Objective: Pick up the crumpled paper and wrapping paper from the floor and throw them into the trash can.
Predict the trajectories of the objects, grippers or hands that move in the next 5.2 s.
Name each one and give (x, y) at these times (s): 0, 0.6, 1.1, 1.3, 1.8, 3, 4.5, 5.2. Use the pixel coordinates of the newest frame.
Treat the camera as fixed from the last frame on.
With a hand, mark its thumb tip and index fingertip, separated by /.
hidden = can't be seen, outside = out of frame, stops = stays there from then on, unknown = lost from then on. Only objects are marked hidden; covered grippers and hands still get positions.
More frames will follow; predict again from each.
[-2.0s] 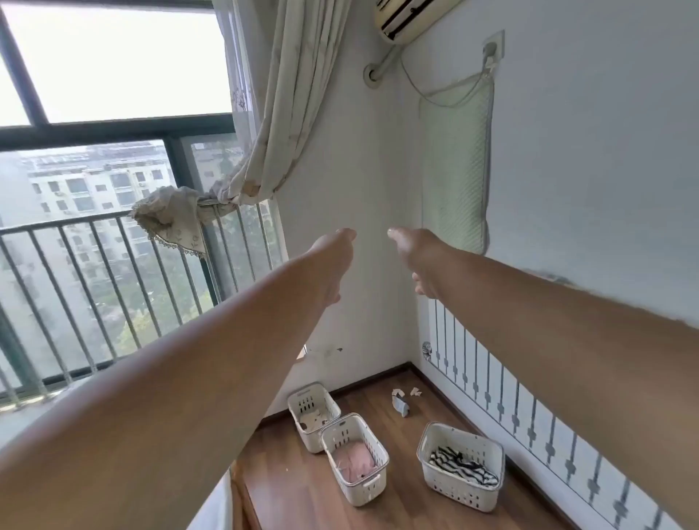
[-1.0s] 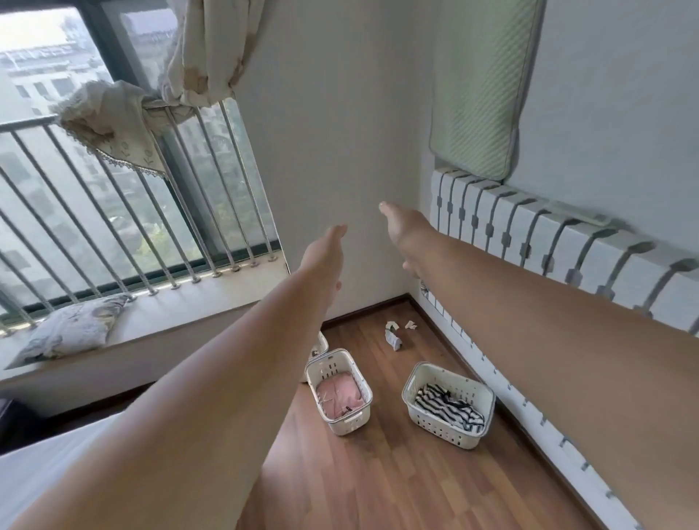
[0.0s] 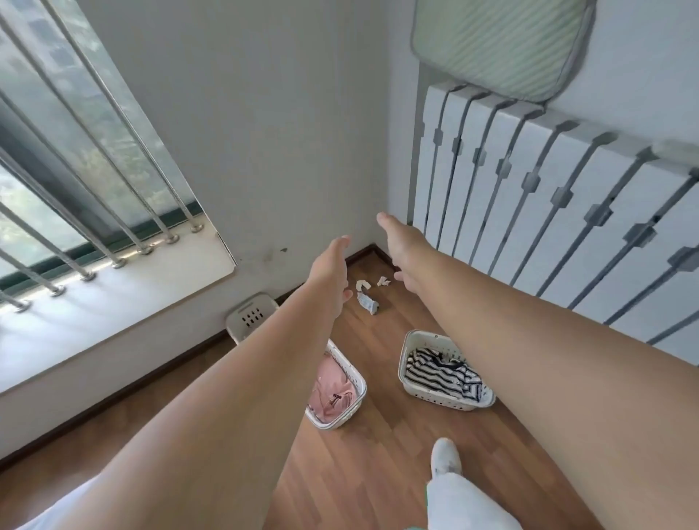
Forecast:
left hand: (348, 236)/(345, 256) (364, 184)/(359, 204) (345, 169)/(341, 189) (338, 169)/(336, 188) (336, 162)/(334, 180) (359, 169)/(357, 172) (352, 256)/(350, 250) (368, 287)/(366, 266)
right hand: (380, 215)/(388, 234) (389, 171)/(393, 191) (360, 165)/(367, 185) (353, 164)/(360, 184) (344, 157)/(351, 176) (364, 163)/(363, 175) (368, 242)/(369, 246) (371, 266)/(374, 264)

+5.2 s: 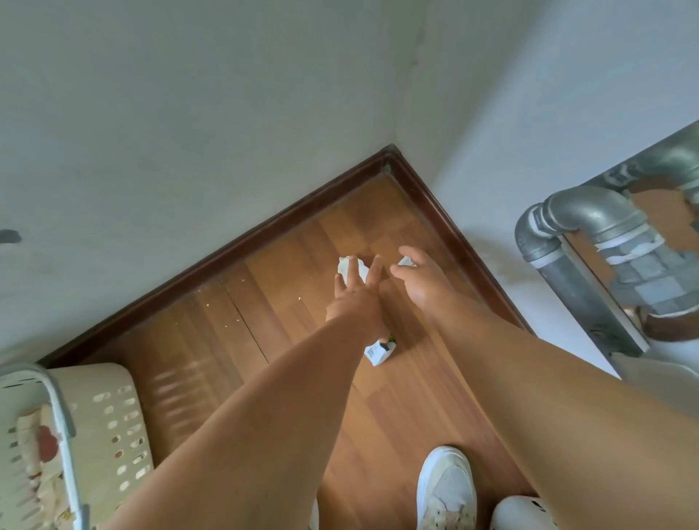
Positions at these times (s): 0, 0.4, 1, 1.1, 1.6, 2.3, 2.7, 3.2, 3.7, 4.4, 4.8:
curved crumpled white paper: (352, 267) (352, 267) (347, 293) (336, 305) (272, 294) hidden hidden hidden hidden hidden hidden
small crumpled white paper: (406, 262) (406, 262) (396, 277) (393, 278) (368, 277) hidden hidden hidden hidden hidden hidden
green and white wrapper: (379, 351) (379, 351) (385, 337) (384, 328) (342, 329) hidden hidden hidden hidden hidden hidden
left hand: (378, 337)/(376, 256) (375, 339)/(382, 269) (358, 324)/(364, 310) (354, 326)/(358, 309) (293, 338)/(320, 313) unknown
right hand: (392, 262)/(399, 245) (387, 269)/(394, 245) (405, 301)/(393, 280) (404, 301)/(395, 283) (371, 334)/(350, 286) unknown

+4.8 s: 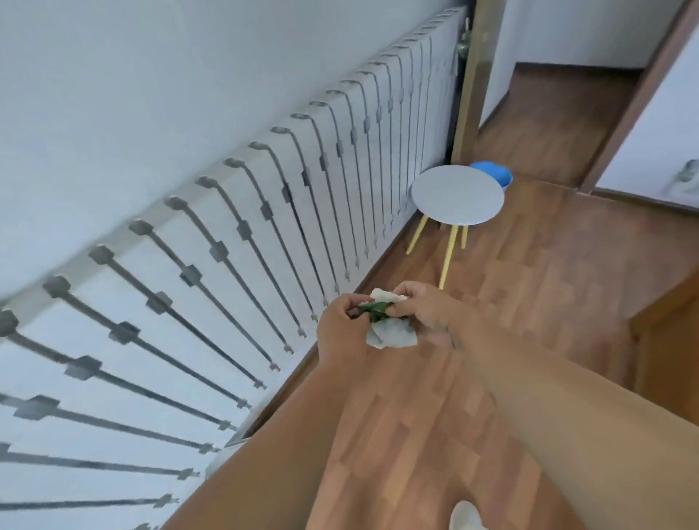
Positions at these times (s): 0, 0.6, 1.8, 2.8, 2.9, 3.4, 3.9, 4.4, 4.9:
small crumpled white paper: (384, 296) (572, 245) (613, 144) (585, 88) (577, 87) hidden hidden hidden hidden
green and white wrapper: (387, 323) (522, 280) (573, 205) (552, 152) (547, 150) (525, 145) (512, 155) (488, 178) (480, 199)
left hand: (368, 318)/(373, 304) (554, 242)/(545, 253) (647, 120)/(640, 123) (608, 71)/(601, 84) (602, 69)/(595, 83) (581, 60)/(582, 73) (553, 87)/(553, 100) (513, 113)/(508, 117) (505, 135)/(496, 139)
right hand: (386, 315)/(389, 304) (600, 243)/(607, 238) (646, 123)/(641, 124) (610, 71)/(604, 62) (604, 68)/(596, 60) (586, 68)/(574, 65) (560, 84)/(555, 85) (518, 116)/(516, 115) (505, 137)/(504, 135)

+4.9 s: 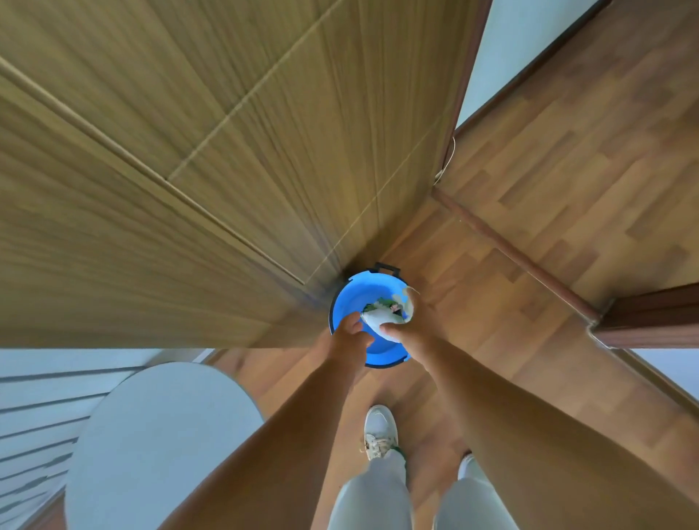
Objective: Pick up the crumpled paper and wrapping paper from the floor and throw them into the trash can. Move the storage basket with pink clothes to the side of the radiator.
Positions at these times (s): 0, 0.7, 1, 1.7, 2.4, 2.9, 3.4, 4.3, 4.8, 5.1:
small crumpled white paper: hidden (416, 292) (416, 292) (416, 292) (410, 290) (400, 312) hidden hidden hidden hidden
left hand: (367, 337)/(359, 318) (364, 379)/(373, 363) (401, 416)/(419, 417) (399, 314)/(388, 298) (387, 313)/(389, 305) (400, 321)/(402, 313) (388, 347)/(371, 332) outside unknown
right hand: (379, 326)/(402, 293) (389, 392)/(400, 346) (465, 395)/(476, 350) (431, 301)/(437, 282) (412, 307)/(409, 292) (410, 328)/(398, 310) (405, 339)/(399, 329) unknown

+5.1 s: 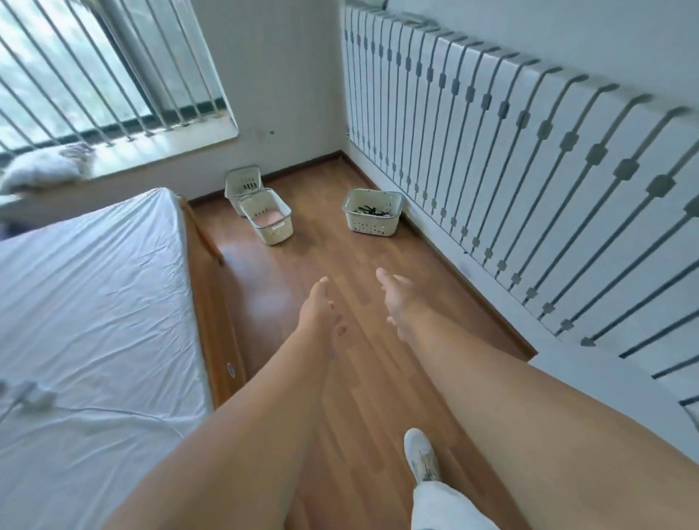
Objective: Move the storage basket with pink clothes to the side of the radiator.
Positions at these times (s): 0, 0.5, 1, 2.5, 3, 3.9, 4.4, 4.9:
left hand: (327, 275)/(335, 292) (302, 200)/(306, 209) (242, 177)/(246, 184) (213, 105)/(214, 117) (210, 103)/(213, 112) (230, 134)/(229, 140) (244, 176)/(241, 181) (253, 207)/(247, 213)
right hand: (380, 268)/(378, 279) (341, 180)/(339, 196) (276, 159)/(278, 173) (241, 94)/(245, 108) (237, 89)/(239, 102) (253, 116)/(256, 128) (267, 158)/(268, 168) (276, 187)/(282, 194)

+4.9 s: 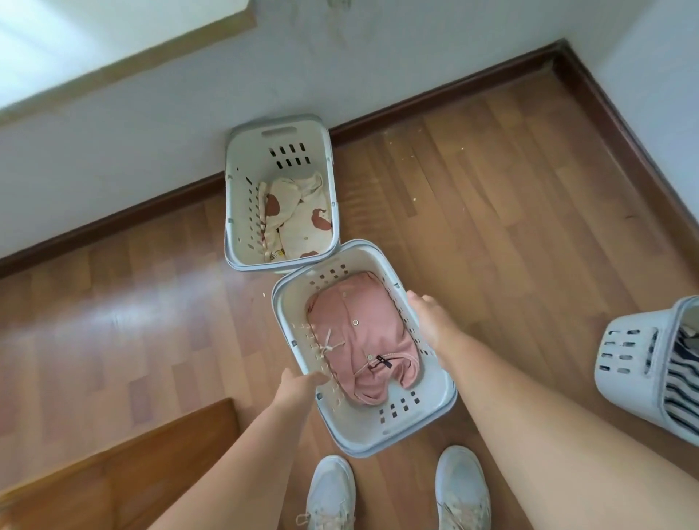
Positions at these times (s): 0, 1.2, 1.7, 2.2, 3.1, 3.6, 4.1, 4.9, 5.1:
white basket with pink clothes: (364, 345) (422, 384) outside hidden hidden hidden hidden hidden hidden
left hand: (327, 380)/(301, 376) (329, 423)/(337, 381) unknown
right hand: (410, 292)/(420, 296) (536, 315)/(527, 347) unknown

